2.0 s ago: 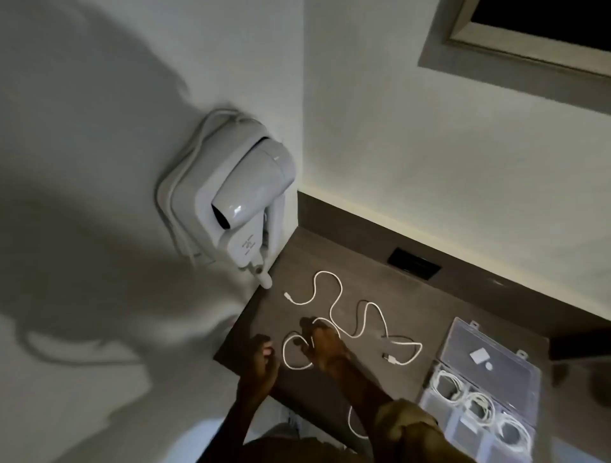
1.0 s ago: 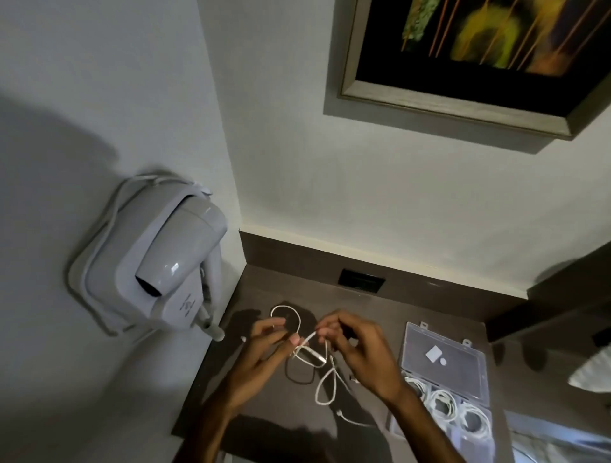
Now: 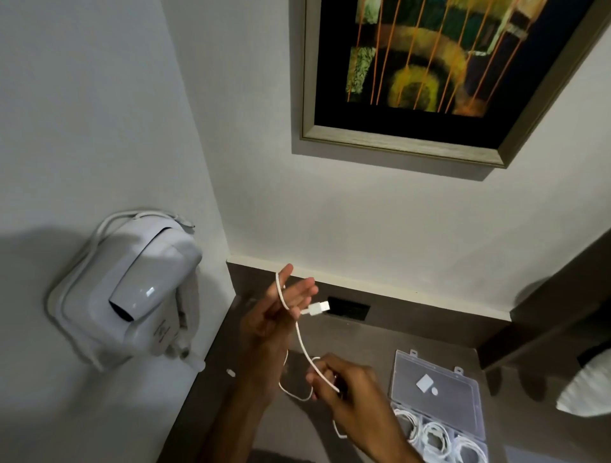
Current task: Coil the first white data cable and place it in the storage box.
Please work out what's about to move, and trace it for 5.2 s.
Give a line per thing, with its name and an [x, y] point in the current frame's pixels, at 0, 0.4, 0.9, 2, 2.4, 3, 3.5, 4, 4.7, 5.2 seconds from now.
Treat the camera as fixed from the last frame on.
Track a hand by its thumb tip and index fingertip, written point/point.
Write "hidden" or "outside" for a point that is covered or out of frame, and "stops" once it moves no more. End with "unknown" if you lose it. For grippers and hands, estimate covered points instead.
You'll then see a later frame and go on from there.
white data cable: [301, 339] [329, 313] [331, 313] [309, 294] [355, 320] [308, 285] [364, 315] [357, 301] [363, 346] [355, 348]
left hand: [296, 304]/[289, 271] [324, 318]/[330, 307] [319, 303]/[342, 286] [289, 281]/[310, 265] [338, 310]/[370, 307] [292, 262]/[317, 267] [320, 289]/[379, 305] [355, 291]/[368, 291] [350, 332]/[370, 341] [344, 316]/[350, 313]
right hand: [310, 374]/[312, 386] [337, 317]/[331, 311] [342, 318]/[332, 327] [319, 355]/[321, 357] [370, 286]/[367, 284] [326, 357]/[325, 361] [371, 291]/[361, 297] [351, 338]/[354, 332] [359, 328]/[351, 309] [367, 336]/[363, 321]

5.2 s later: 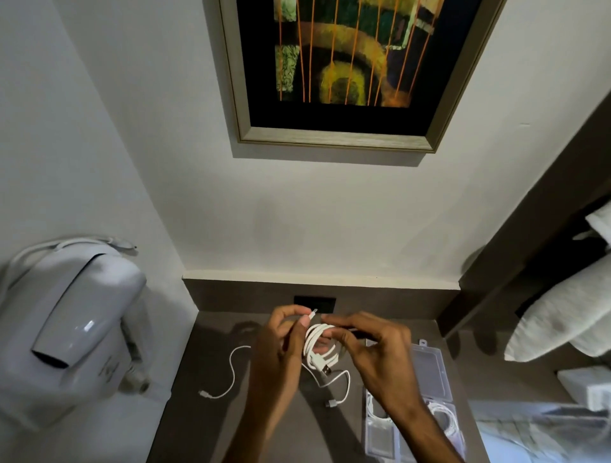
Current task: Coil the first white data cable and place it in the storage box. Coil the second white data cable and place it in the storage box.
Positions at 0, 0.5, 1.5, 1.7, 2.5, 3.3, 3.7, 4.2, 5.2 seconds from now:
white data cable: [319, 347] [347, 340] [391, 434] [390, 433] [380, 438] [379, 435] [379, 435] hidden hidden
white data cable: [304, 369] [304, 369] [304, 369] [304, 369] [304, 369] [313, 309] [194, 314] [209, 368] [309, 350]
left hand: [305, 316]/[311, 312] [352, 338]/[358, 332] [375, 432]/[376, 426] [373, 436]/[376, 427] [373, 441]/[371, 432] [288, 370]/[293, 349] [284, 335]/[290, 327] [257, 320]/[282, 312] [265, 291]/[322, 293]
right hand: [331, 331]/[324, 317] [362, 335]/[360, 321] [406, 446]/[402, 434] [405, 444]/[402, 435] [389, 440]/[389, 429] [321, 364]/[316, 365] [304, 300]/[298, 309] [296, 282]/[289, 290] [309, 287]/[302, 299]

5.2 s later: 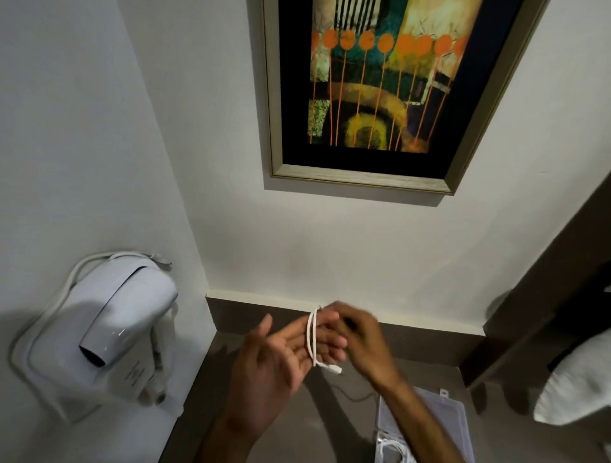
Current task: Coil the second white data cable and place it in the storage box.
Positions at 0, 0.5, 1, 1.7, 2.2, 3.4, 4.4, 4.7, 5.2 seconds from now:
white data cable: [314, 341] [319, 338] [298, 322] [312, 341] [314, 343] [344, 362] [375, 371] [397, 375] [439, 415]
left hand: [283, 313]/[337, 321] [327, 325]/[338, 332] [284, 302]/[316, 295] [274, 309]/[330, 313] [327, 316]/[339, 336] [344, 357]/[357, 362] [356, 347]/[359, 345] [375, 349]/[389, 351] [441, 409]/[434, 398]
right hand: [324, 315]/[317, 326] [330, 326]/[336, 321] [299, 403]/[298, 407] [309, 368]/[303, 381] [344, 356]/[351, 351] [338, 349]/[333, 343] [382, 362]/[378, 346] [408, 371]/[406, 356] [446, 404]/[442, 393]

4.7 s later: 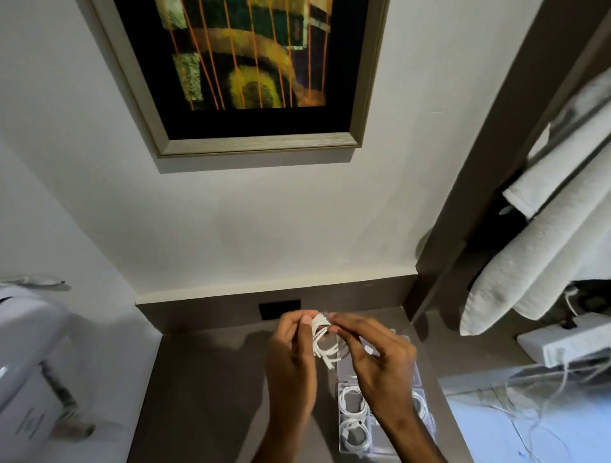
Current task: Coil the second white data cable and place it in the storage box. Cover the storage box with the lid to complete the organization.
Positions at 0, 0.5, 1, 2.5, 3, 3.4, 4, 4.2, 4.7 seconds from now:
white data cable: [325, 340] [374, 362] [390, 407] [395, 418] [394, 417] [393, 409] stops
clear plastic storage box with hinged lid: [380, 393] [380, 393] [380, 393] [380, 393] [380, 393] [383, 383] [385, 382] [388, 400] [386, 404]
left hand: [305, 318]/[319, 317] [375, 356]/[370, 346] [389, 417]/[381, 403] [387, 437]/[384, 421] [376, 441]/[381, 434] [343, 385]/[335, 382] [325, 346]/[346, 359] [338, 353]/[347, 375] [377, 446]/[357, 391]
right hand: [338, 332]/[335, 317] [381, 348]/[377, 339] [399, 420]/[401, 413] [399, 445]/[397, 440] [402, 443]/[403, 435] [429, 381]/[431, 380] [446, 364]/[412, 363] [431, 362]/[408, 377] [404, 448]/[413, 391]

